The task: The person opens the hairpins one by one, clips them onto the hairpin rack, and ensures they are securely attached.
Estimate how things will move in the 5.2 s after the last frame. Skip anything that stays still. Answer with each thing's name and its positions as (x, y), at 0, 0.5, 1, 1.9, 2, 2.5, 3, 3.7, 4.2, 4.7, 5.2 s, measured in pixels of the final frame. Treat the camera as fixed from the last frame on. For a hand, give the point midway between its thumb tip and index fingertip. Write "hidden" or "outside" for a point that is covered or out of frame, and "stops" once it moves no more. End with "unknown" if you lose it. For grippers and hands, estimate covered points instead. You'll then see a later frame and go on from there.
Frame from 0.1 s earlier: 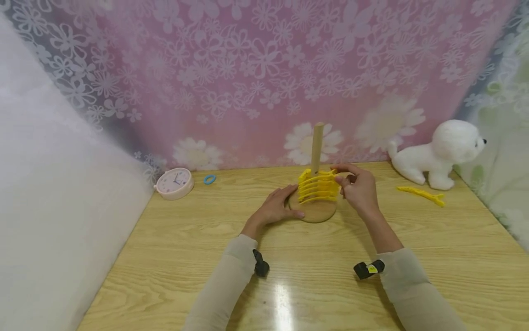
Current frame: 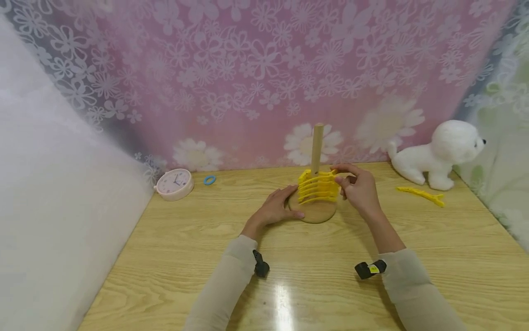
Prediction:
yellow hair clip: (422, 193) (422, 193) (422, 193) (422, 193) (422, 193) (421, 193) (415, 192) (392, 180) (375, 171) (359, 161) (339, 161)
right hand: (337, 172) (340, 173) (375, 166) (433, 185) (438, 187) (438, 198) (433, 197) (414, 179) (399, 169) (384, 160) (365, 161)

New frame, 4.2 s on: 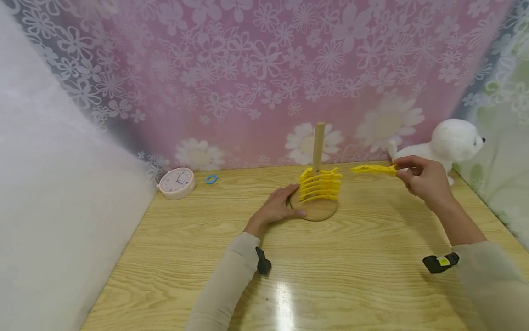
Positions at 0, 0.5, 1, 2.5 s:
yellow hair clip: (375, 169) (359, 159) (340, 159) (321, 169)
right hand: (399, 168) (384, 158) (365, 159) (340, 166)

